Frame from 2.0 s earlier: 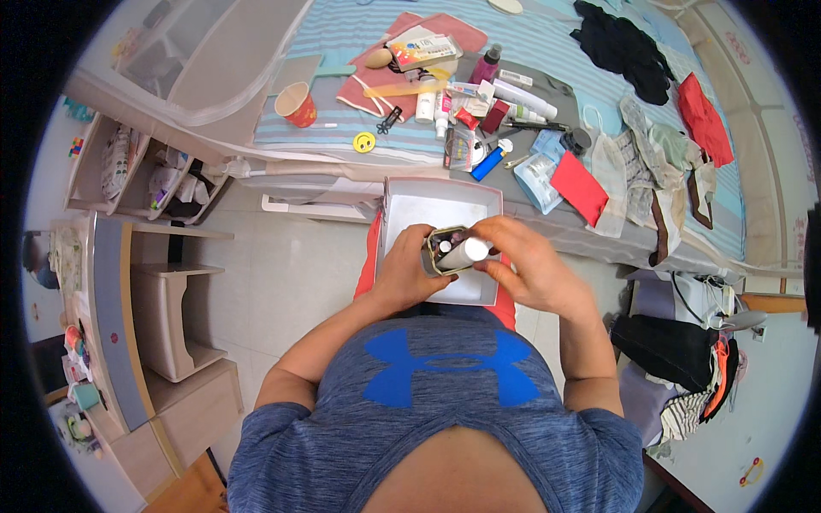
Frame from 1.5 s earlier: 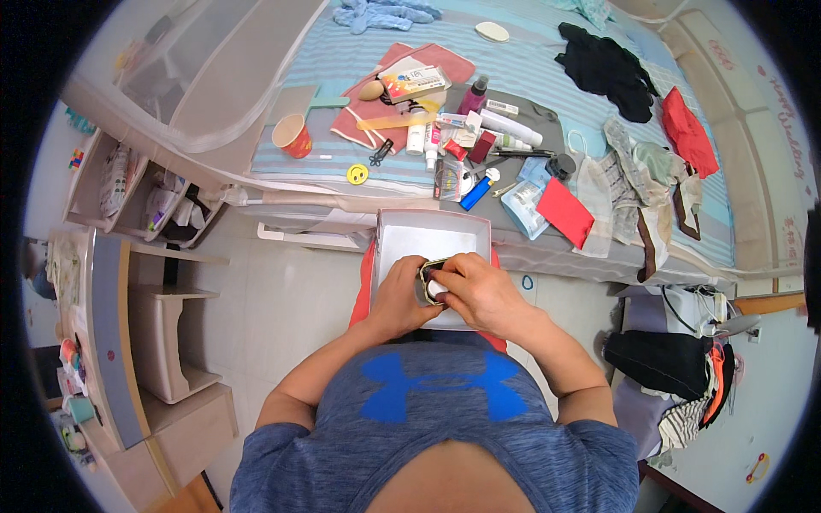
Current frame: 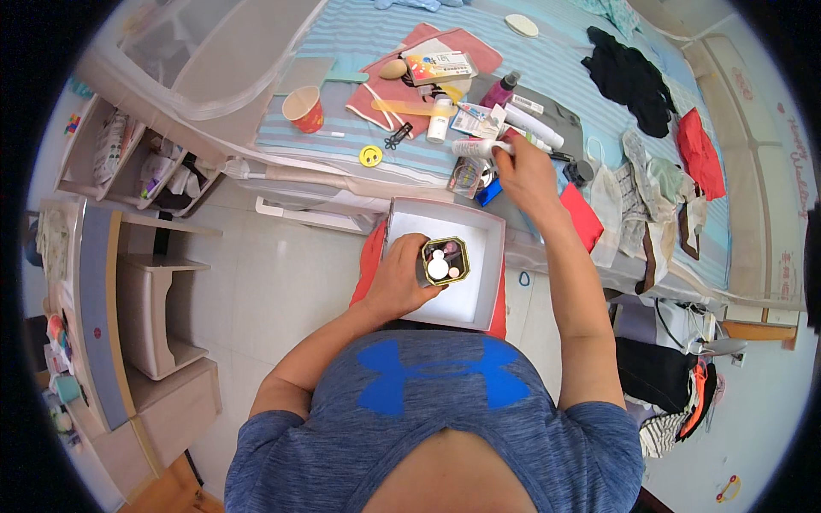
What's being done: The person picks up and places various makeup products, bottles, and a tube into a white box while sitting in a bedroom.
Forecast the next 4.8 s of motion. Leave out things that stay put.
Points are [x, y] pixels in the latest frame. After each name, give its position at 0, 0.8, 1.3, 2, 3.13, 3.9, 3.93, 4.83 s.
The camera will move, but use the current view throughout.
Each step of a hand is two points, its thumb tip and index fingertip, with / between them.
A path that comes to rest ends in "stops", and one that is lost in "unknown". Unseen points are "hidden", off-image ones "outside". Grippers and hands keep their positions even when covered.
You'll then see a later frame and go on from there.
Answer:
white cosmetic tube: [437, 268] [440, 284] [435, 262] [421, 213] [409, 219] [404, 212] stops
olive green tin holding makeup: [443, 262] [447, 278] [438, 256] [431, 220] [416, 220] stops
small white spray bottle: [477, 149] [422, 210] [402, 209] [402, 209] [394, 153] hidden hidden [443, 217]
white bottle with yellow band: [439, 121] [439, 121] [439, 121] [439, 121] [439, 121] [439, 121] [439, 121] [491, 140]
left hand: [440, 284]/[424, 242] [440, 295]/[432, 250] [438, 282]/[421, 238] [389, 271]/[372, 240] [377, 149]/[377, 128] [453, 225]/[457, 217] [452, 225]/[456, 217] [381, 255]/[387, 234]
right hand: [497, 150]/[511, 154] [433, 209]/[436, 197] [458, 253]/[458, 216] [431, 240]/[458, 193] [417, 243]/[436, 194] [489, 210]/[485, 196] [482, 199]/[481, 186] [476, 169]/[485, 151]

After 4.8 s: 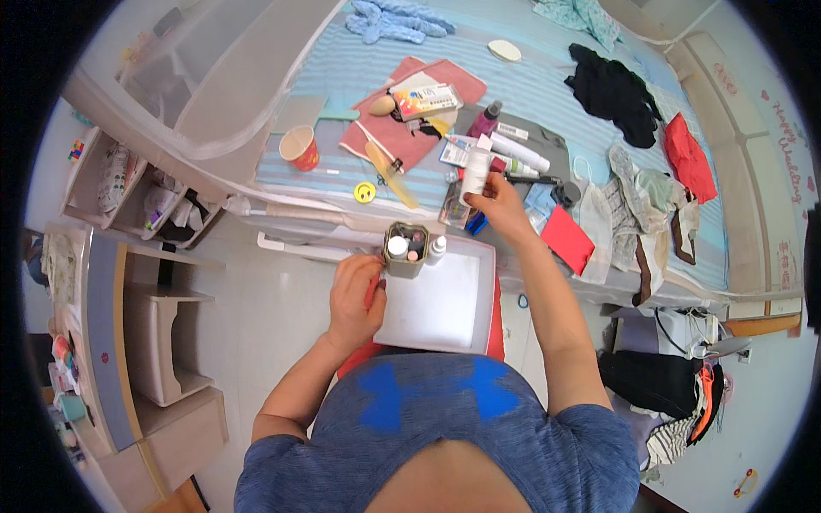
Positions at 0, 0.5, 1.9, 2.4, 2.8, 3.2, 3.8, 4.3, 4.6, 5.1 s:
white bottle with yellow band: [476, 172] [451, 255] stops
tall white bottle: [521, 153] [521, 153] [546, 145] [528, 239] [479, 258] stops
dark red slim box: [496, 165] [496, 165] [496, 165] [496, 165] [496, 165] [496, 165] [512, 180] [491, 283] [479, 273] [477, 274]
left hand: [377, 288]/[381, 268] [377, 296]/[368, 270] [380, 305]/[378, 284] [378, 302]/[376, 278] [380, 302]/[376, 277] [380, 306]/[377, 282] stops
right hand: [465, 200]/[473, 181] [450, 267]/[461, 249] [565, 162]/[573, 158] [554, 237]/[564, 238] [481, 259]/[500, 244] [512, 229]/[517, 205] [521, 178]/[521, 172] [501, 290]/[505, 270] [486, 282]/[493, 270] [485, 284]/[492, 268]

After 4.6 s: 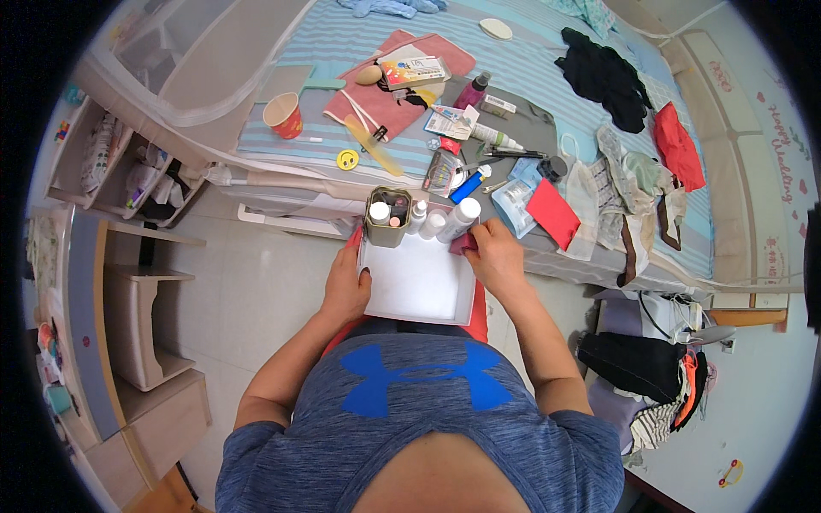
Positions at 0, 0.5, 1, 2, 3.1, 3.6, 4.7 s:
white spray bottle with green label: [491, 136] [491, 136] [491, 136] [488, 134] [478, 241] [463, 251] [459, 270]
white open storage box: [418, 264] [418, 264] [418, 265] [422, 261] [443, 289] stops
left hand: [363, 272]/[358, 256] [364, 273]/[359, 253] [363, 273]/[359, 252] [360, 275]/[356, 252] [401, 229]/[422, 237] [431, 278]/[430, 243] [420, 259]/[457, 301]
right hand: [470, 252]/[478, 240] [468, 254]/[476, 238] [467, 251]/[475, 236] [508, 142]/[511, 133] [516, 248]/[507, 218] [501, 247]/[499, 207] [482, 212]/[492, 227]

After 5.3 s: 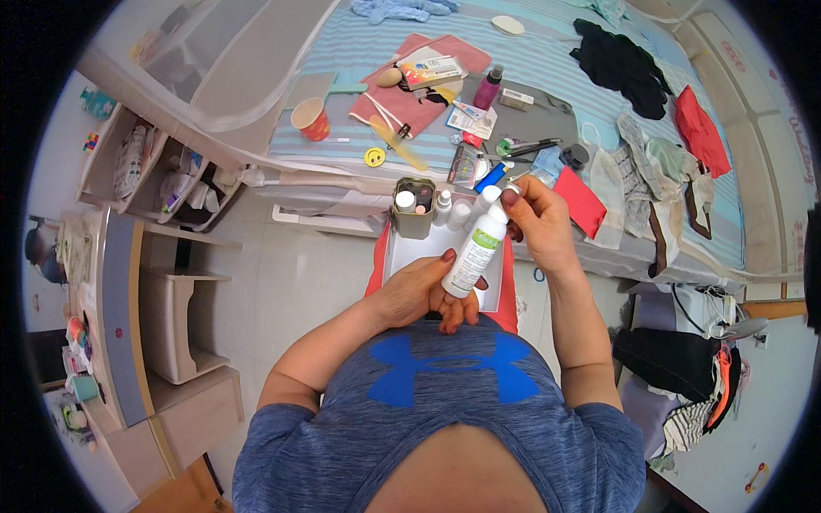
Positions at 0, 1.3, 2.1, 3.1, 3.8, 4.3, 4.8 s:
white spray bottle with green label: [477, 249] [474, 250] [474, 248] [441, 220] [445, 209] stops
small white and green medicine carton: [517, 99] [517, 99] [517, 99] [517, 99] [517, 99] [514, 103] [528, 123]
left hand: [447, 244]/[483, 285] [446, 244]/[483, 286] [444, 243]/[478, 283] [396, 265]/[388, 242] [387, 268]/[388, 243] [387, 275]/[386, 252] [392, 267]/[390, 247]
right hand: [500, 193]/[510, 207] [491, 194]/[513, 210] [488, 194]/[512, 209] [452, 233]/[458, 218] [536, 165]/[535, 158] [527, 113]/[530, 102] [546, 132]/[539, 132]

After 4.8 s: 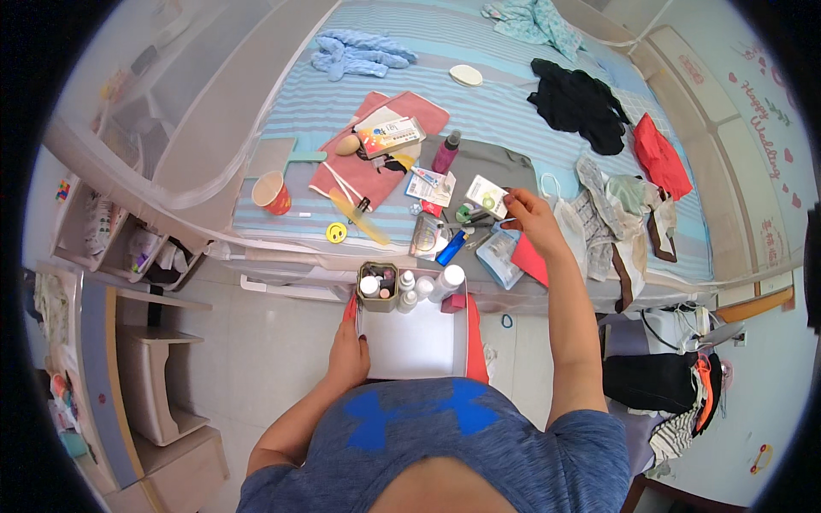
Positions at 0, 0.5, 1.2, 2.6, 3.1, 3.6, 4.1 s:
small white and green medicine carton: [488, 196] [449, 343] [447, 368] [427, 339] [424, 336] [426, 335] [428, 346]
white open storage box: [413, 328] [420, 345] stops
left hand: [362, 340]/[357, 321] [392, 305]/[417, 308] [413, 344]/[447, 335] [405, 339]/[405, 310] [402, 338]/[406, 310] [397, 336]/[398, 306] [403, 341]/[396, 308]
right hand: [505, 197]/[499, 196] [463, 290]/[452, 288] [446, 309]/[440, 299] [457, 327]/[443, 302] [451, 325]/[437, 299] [454, 322]/[446, 302] [454, 325]/[440, 318]

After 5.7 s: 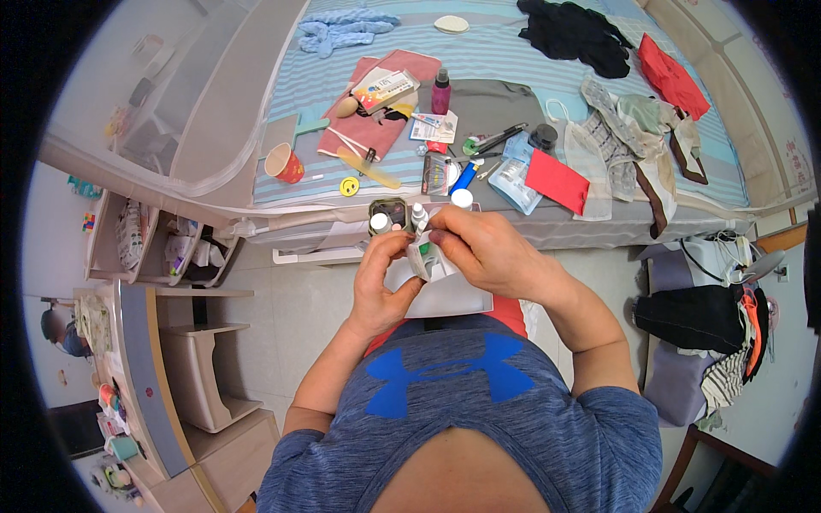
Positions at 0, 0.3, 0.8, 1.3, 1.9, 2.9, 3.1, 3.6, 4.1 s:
right hand: [442, 238]/[436, 228] [446, 235]/[442, 223] [434, 266]/[428, 253] [441, 264]/[427, 247] [441, 261]/[421, 248] [445, 282]/[445, 268] [443, 279]/[447, 269] [437, 284]/[434, 270] [440, 272]/[438, 257]

